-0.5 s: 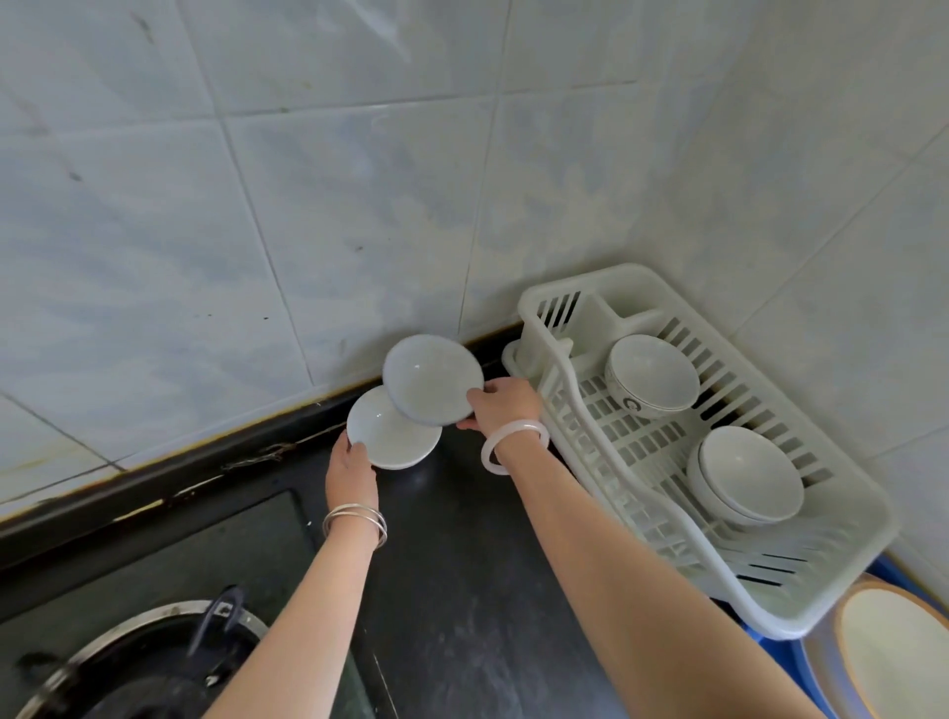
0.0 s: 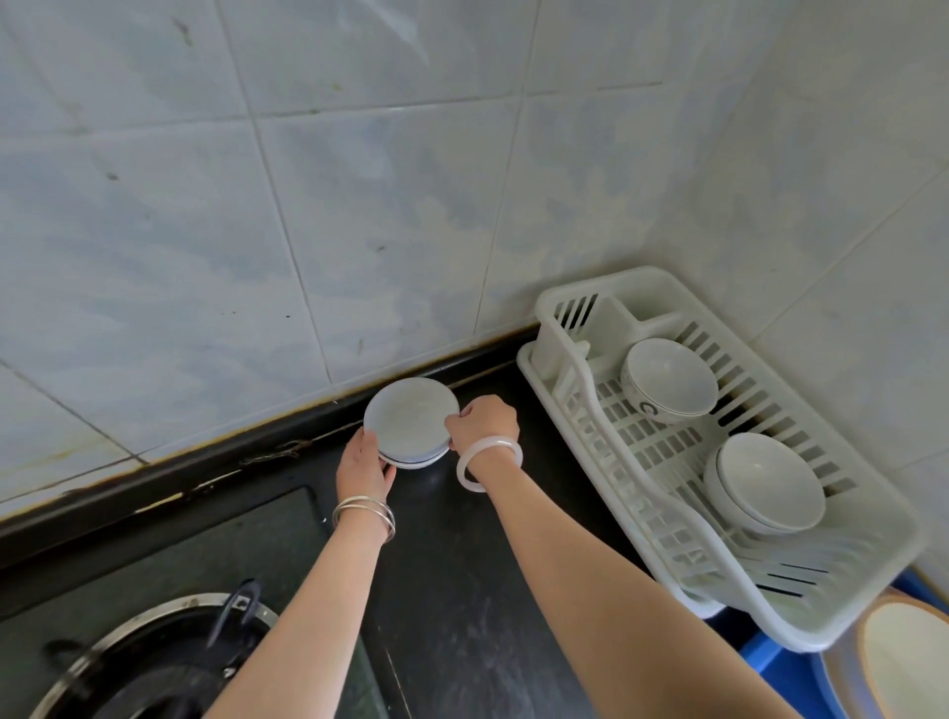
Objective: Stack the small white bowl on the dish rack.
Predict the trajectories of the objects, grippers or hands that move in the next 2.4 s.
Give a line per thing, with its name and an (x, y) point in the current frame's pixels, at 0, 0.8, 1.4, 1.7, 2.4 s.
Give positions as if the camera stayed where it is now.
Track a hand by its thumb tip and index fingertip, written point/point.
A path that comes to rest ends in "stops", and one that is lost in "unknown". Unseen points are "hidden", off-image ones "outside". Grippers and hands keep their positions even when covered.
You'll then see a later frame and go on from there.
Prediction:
small white bowl: (411, 417) (553, 364) (684, 424) (677, 442) (675, 448)
small white bowl: (411, 437) (550, 382) (680, 434) (674, 451) (672, 457)
left hand: (374, 432)/(368, 424) (506, 373)/(508, 340) (634, 411)/(650, 398) (633, 416)/(639, 422) (649, 426)/(638, 420)
right hand: (455, 419)/(456, 425) (595, 390)/(593, 367) (715, 464)/(713, 449) (697, 485)/(700, 476) (707, 475)/(706, 484)

